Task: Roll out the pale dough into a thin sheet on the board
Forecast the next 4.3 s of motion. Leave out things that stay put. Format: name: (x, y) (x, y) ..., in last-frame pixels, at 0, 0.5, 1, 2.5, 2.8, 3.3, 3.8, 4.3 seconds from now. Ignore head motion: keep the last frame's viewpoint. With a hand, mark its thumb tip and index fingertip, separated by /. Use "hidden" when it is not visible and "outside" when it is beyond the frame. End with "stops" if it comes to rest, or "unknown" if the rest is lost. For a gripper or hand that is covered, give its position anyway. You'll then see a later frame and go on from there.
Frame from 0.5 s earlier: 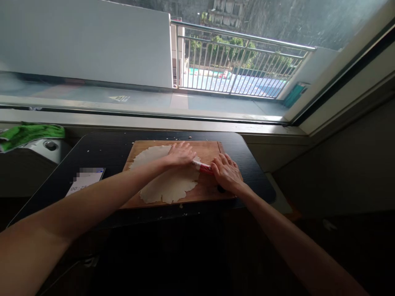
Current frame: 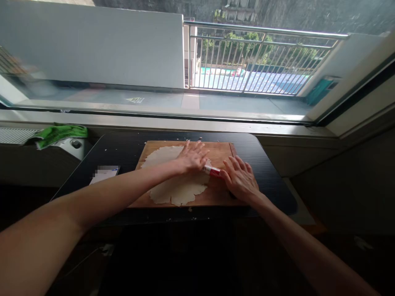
wooden rolling pin with red and white label: (213, 171) (216, 170) (216, 166) (175, 158) (175, 168) (174, 167) (175, 163) (176, 162)
left hand: (207, 158)/(208, 150) (207, 155)/(207, 146) (207, 152)/(207, 143) (168, 140)/(167, 134) (169, 156)/(171, 146) (169, 157)/(170, 147) (168, 152)/(170, 143) (169, 150)/(168, 142)
right hand: (222, 169)/(223, 160) (226, 163)/(225, 157) (228, 158)/(227, 153) (188, 142)/(191, 136) (186, 157)/(186, 150) (185, 159)/(186, 152) (186, 153)/(187, 146) (186, 152)/(187, 148)

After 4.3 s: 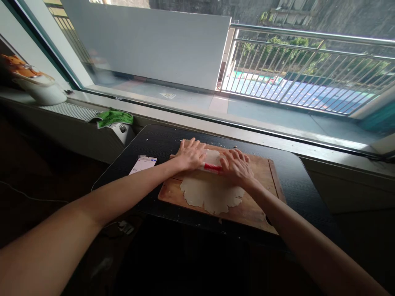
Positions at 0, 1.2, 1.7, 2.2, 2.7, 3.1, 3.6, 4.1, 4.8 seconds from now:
wooden rolling pin with red and white label: (209, 167) (210, 167) (240, 180) (242, 173) (241, 173) (241, 171) (240, 168) (241, 171) (244, 174)
left hand: (205, 153)/(204, 144) (201, 149)/(199, 150) (222, 164)/(218, 164) (234, 155)/(229, 152) (231, 155)/(229, 147) (232, 153)/(232, 144) (232, 154)/(231, 145) (232, 154)/(231, 144) (235, 164)/(232, 153)
right hand: (223, 159)/(222, 154) (226, 158)/(225, 161) (260, 173)/(258, 182) unknown

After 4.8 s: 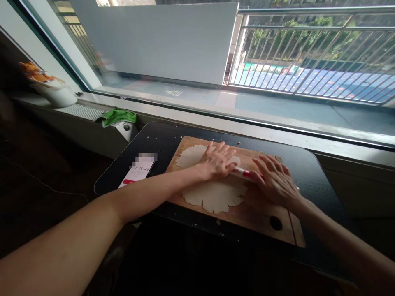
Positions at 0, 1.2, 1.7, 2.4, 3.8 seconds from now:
wooden rolling pin with red and white label: (246, 173) (202, 167) (202, 164) (205, 159) (207, 148)
left hand: (236, 163)/(234, 151) (197, 157)/(196, 155) (198, 150)/(200, 142) (200, 148)/(202, 143) (204, 136)/(205, 134)
right hand: (252, 170)/(250, 159) (215, 156)/(213, 153) (213, 151)/(214, 148) (216, 145)/(216, 143) (218, 132)/(218, 134)

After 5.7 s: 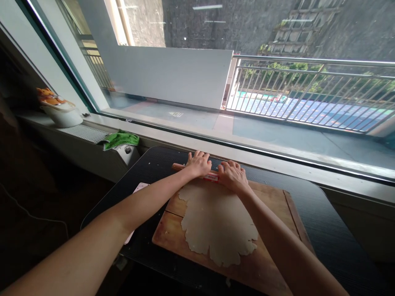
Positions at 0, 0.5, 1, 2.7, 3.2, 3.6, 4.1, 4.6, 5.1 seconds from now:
wooden rolling pin with red and white label: (210, 175) (209, 173) (209, 176) hidden (255, 196) (236, 211) (237, 203) (236, 200) (237, 198)
left hand: (209, 162)/(208, 159) (209, 158)/(207, 156) (208, 160)/(206, 156) (202, 185)/(199, 183) (182, 199)/(183, 198) (205, 178)/(207, 177) (226, 185)/(222, 178) (223, 179)/(222, 168) (224, 175)/(223, 167)

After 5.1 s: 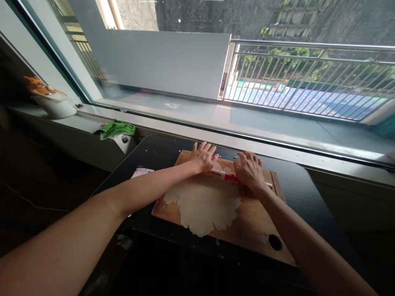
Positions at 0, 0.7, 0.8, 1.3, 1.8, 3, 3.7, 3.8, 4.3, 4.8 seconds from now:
wooden rolling pin with red and white label: (230, 178) (230, 181) (230, 188) (230, 185) (230, 183) (230, 174) (229, 166) (227, 168) (227, 166) (225, 165)
left hand: (218, 158)/(218, 151) (217, 165)/(218, 156) (217, 178)/(220, 165) (215, 179)/(220, 167) (214, 173)/(217, 163) (212, 166)/(215, 155) (214, 149)/(214, 143) (212, 156)/(213, 151) (212, 152)/(213, 146) (209, 149)/(210, 144)
right hand: (237, 161)/(236, 156) (231, 168)/(233, 158) (230, 179)/(229, 168) (225, 182)/(225, 170) (224, 179)/(224, 169) (224, 171)/(224, 160) (227, 151)/(228, 144) (222, 162)/(223, 154) (223, 158)/(224, 153) (220, 154)/(221, 149)

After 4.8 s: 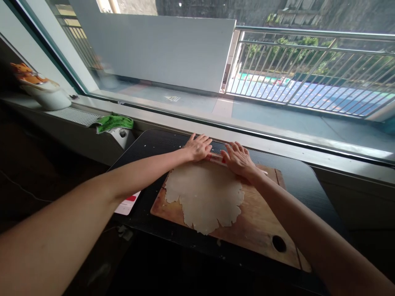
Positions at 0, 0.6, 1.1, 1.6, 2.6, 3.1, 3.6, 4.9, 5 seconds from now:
wooden rolling pin with red and white label: (226, 162) (224, 161) (227, 167) (226, 174) (225, 174) (225, 163) (224, 160) (222, 184) (220, 187)
left hand: (210, 145)/(211, 140) (207, 148)/(209, 148) (216, 152)/(213, 146) (215, 170)/(217, 157) (211, 166)/(212, 155) (214, 150)/(213, 149) (216, 145)/(214, 140) (212, 166)/(212, 161) (214, 173)/(213, 162)
right hand: (221, 151)/(223, 145) (219, 152)/(221, 147) (229, 159)/(229, 154) (229, 177)/(228, 165) (225, 175)/(225, 165) (227, 157)/(227, 156) (228, 152)/(230, 148) (237, 172)/(235, 165) (234, 178)/(234, 169)

